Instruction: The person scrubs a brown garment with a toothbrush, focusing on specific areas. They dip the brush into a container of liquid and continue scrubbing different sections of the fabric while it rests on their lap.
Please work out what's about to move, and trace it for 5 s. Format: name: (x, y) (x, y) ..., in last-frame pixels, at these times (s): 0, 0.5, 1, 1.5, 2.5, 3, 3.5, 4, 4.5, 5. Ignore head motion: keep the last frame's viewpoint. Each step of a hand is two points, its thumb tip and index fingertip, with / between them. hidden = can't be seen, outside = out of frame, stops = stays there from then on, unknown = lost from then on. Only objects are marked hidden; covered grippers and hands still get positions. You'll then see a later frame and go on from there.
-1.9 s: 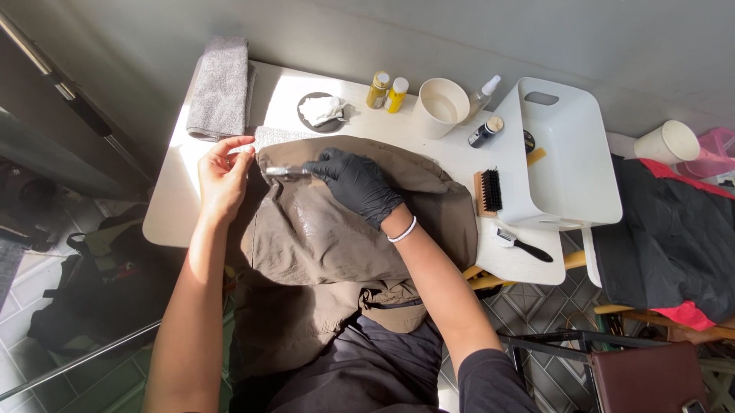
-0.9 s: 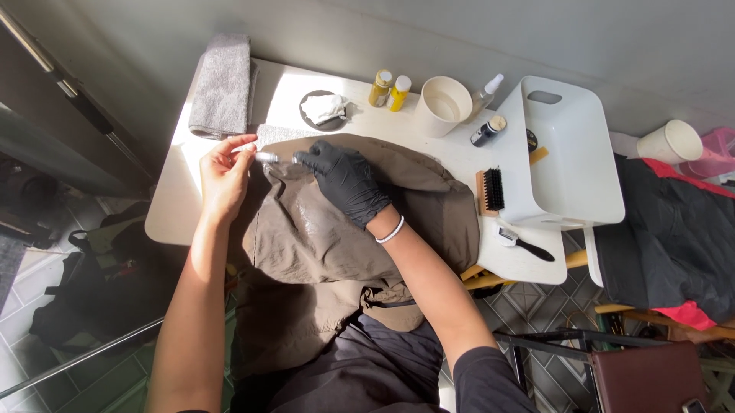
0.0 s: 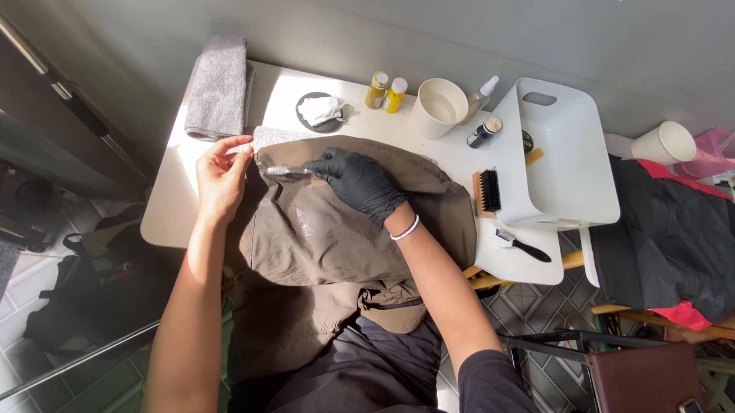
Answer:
toothbrush with white head: (299, 171) (303, 153) (313, 170) (331, 171) (312, 177) (337, 181) (351, 186) (337, 180) (335, 164) (299, 166)
left hand: (251, 147)/(251, 135) (251, 146)/(251, 135) (268, 154)/(259, 142) (268, 150)/(260, 141) (268, 150)/(260, 142) (267, 149)/(260, 142) (268, 150)/(260, 143) (269, 150)/(261, 142) (267, 149)/(260, 143) (257, 146)/(259, 136)
right hand: (323, 164)/(309, 159) (325, 163)/(313, 160) (332, 164)/(324, 163) (342, 179)/(337, 178) (330, 194)/(322, 187) (350, 199)/(341, 182) (356, 201)/(347, 185) (350, 199)/(343, 182) (347, 183)/(339, 167) (312, 180)/(303, 167)

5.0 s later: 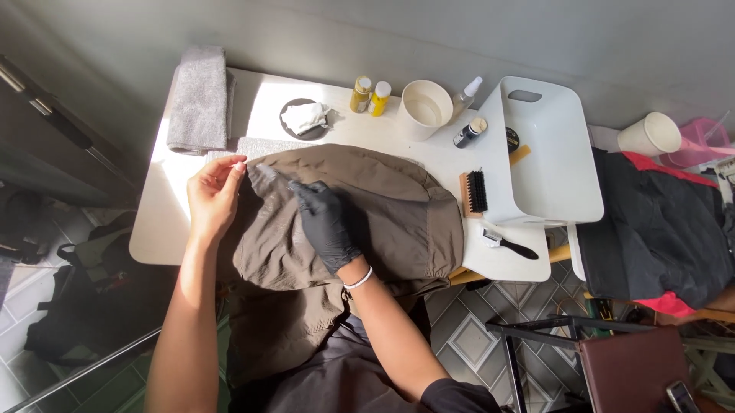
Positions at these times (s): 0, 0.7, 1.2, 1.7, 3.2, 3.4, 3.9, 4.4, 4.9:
toothbrush with white head: (285, 181) (275, 174) (290, 166) (282, 179) (318, 175) (329, 167) (327, 183) (324, 188) (329, 178)
left hand: (242, 163)/(244, 153) (239, 158)/(244, 149) (240, 160)/(243, 150) (240, 162)/(242, 152) (241, 163)/(240, 150) (290, 187)/(290, 167) (314, 219)/(293, 163) (314, 232)/(294, 162) (313, 239)/(293, 163)
right hand: (299, 194)/(289, 182) (291, 186)/(280, 175) (300, 182)/(291, 175) (299, 185)/(288, 175) (330, 186)/(326, 182) (343, 175)/(337, 170) (335, 184)/(330, 187) (334, 193)/(328, 195) (339, 180)/(336, 183)

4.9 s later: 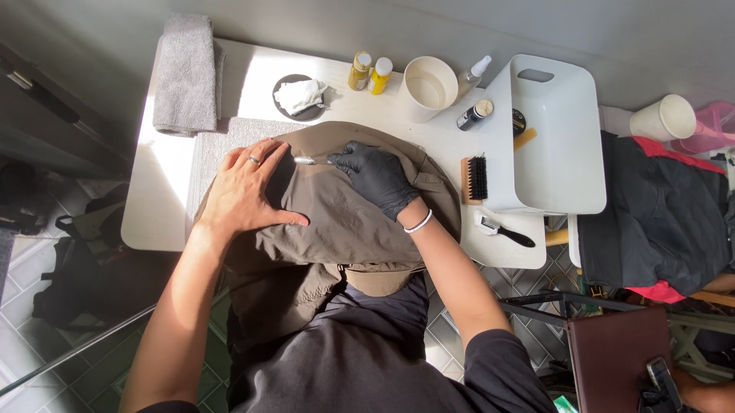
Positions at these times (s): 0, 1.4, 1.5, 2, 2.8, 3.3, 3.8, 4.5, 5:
toothbrush with white head: (324, 162) (332, 160) (330, 159) (331, 180) (335, 177) (340, 183) (346, 189) (441, 121) (437, 85)
left hand: (307, 227)/(286, 146) (307, 229)/(286, 146) (307, 227)/(286, 145) (325, 222)/(308, 142) (326, 227)/(310, 142) (326, 230)/(310, 144) (326, 229)/(311, 144) (296, 183)/(262, 134) (242, 168)/(228, 160)
right hand: (334, 164)/(331, 167) (339, 169)/(332, 167) (340, 166)/(333, 165) (340, 183)/(334, 183) (348, 187)/(335, 178) (352, 197)/(340, 182) (355, 202)/(344, 183) (439, 138)/(439, 125) (447, 91)/(444, 103)

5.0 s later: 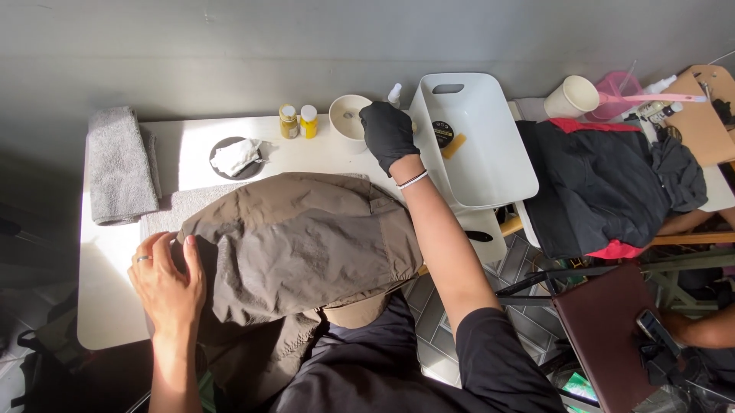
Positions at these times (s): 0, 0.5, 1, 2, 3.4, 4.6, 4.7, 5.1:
toothbrush with white head: (363, 118) (365, 120) (363, 116) (367, 119) (230, 232) (215, 226) (223, 219) (223, 219)
left hand: (188, 239)/(173, 234) (186, 235)/(175, 235) (177, 229)/(184, 233) (179, 234)/(188, 234) (176, 227)/(190, 230) (188, 237)/(163, 215) (186, 237)/(162, 214) (186, 238)/(154, 212)
right hand: (373, 121)/(374, 132) (370, 121)/(366, 119) (369, 121)/(370, 133) (372, 122)/(368, 127) (250, 236)/(237, 230) (242, 232)/(230, 227) stops

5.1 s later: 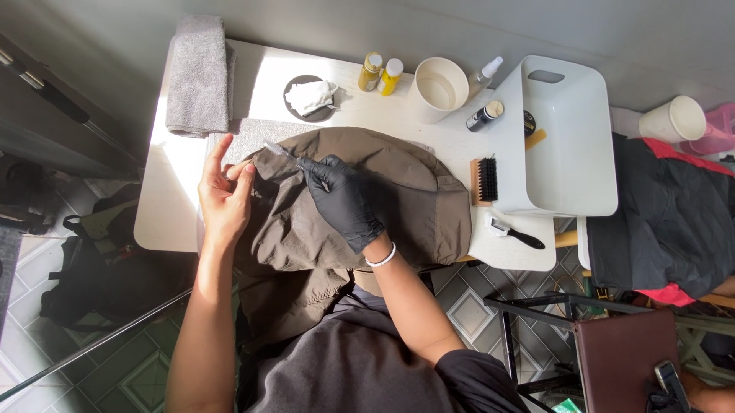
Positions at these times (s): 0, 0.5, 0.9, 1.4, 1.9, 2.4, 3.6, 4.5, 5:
toothbrush with white head: (293, 158) (308, 156) (312, 151) (309, 159) (311, 166) (324, 155) (319, 163) (322, 151) (321, 156)
left hand: (251, 168)/(228, 135) (289, 168)/(280, 149) (275, 158)/(273, 143) (262, 152)/(267, 145) (266, 152)/(271, 145) (262, 153)/(267, 147) (262, 154)/(267, 149) (289, 144)/(293, 129) (285, 145)/(289, 131)
right hand: (305, 177)/(296, 168) (326, 168)/(318, 157) (325, 166)/(318, 157) (331, 170)/(321, 159) (330, 176)/(319, 166) (333, 174)/(327, 166) (336, 167)/(330, 158) stops

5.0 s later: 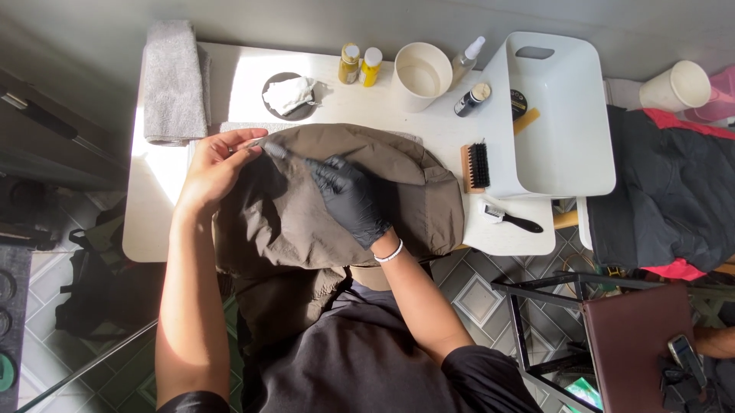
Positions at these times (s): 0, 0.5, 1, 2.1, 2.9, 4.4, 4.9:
toothbrush with white head: (296, 158) (316, 154) (310, 158) (322, 167) (434, 81) (328, 161) (324, 166)
left hand: (260, 150)/(263, 135) (256, 157)/(256, 132) (297, 204)/(267, 151) (299, 204)/(268, 149) (299, 188)/(267, 145) (274, 169)/(274, 155) (269, 164)/(269, 148)
right hand: (314, 169)/(306, 159) (327, 167)/(318, 157) (321, 161)/(315, 162) (334, 165)/(329, 167) (439, 90)/(433, 79) (346, 164)/(340, 164) (339, 158)/(333, 158)

